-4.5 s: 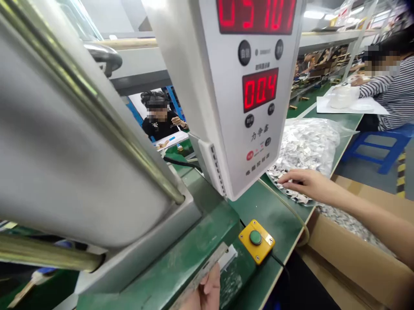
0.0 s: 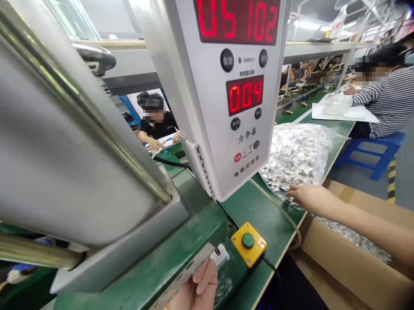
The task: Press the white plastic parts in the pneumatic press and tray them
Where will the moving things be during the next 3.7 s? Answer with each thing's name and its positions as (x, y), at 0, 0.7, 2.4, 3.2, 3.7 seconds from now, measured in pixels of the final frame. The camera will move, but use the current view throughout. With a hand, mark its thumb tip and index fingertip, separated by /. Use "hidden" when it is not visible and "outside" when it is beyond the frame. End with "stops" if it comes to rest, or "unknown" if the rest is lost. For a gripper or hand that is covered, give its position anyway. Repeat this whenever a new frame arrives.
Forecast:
white plastic part: (289, 194) (225, 271) hidden hidden outside
left hand: (197, 254)/(181, 265) (223, 284)/(222, 257) unknown
right hand: (297, 197)/(289, 200) (237, 286)/(224, 279) (246, 251)/(246, 249) (210, 266)/(225, 271) outside

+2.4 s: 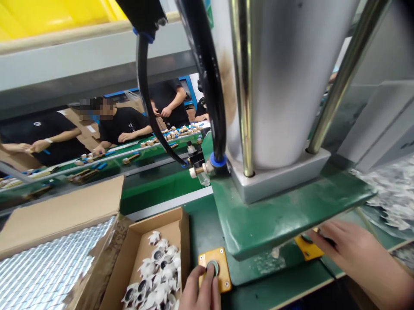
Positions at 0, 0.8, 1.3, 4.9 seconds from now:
right hand: (307, 236)/(304, 235) (271, 230)/(281, 241) (249, 273)/(236, 252) (372, 198)/(352, 196)

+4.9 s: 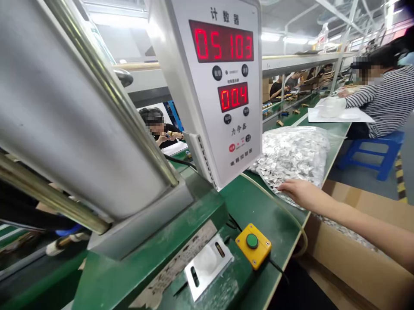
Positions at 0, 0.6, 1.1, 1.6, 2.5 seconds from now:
right hand: (285, 191)/(277, 193) (274, 194)/(265, 186) (261, 183)/(259, 176) (260, 168)/(253, 166) (252, 165)/(255, 167)

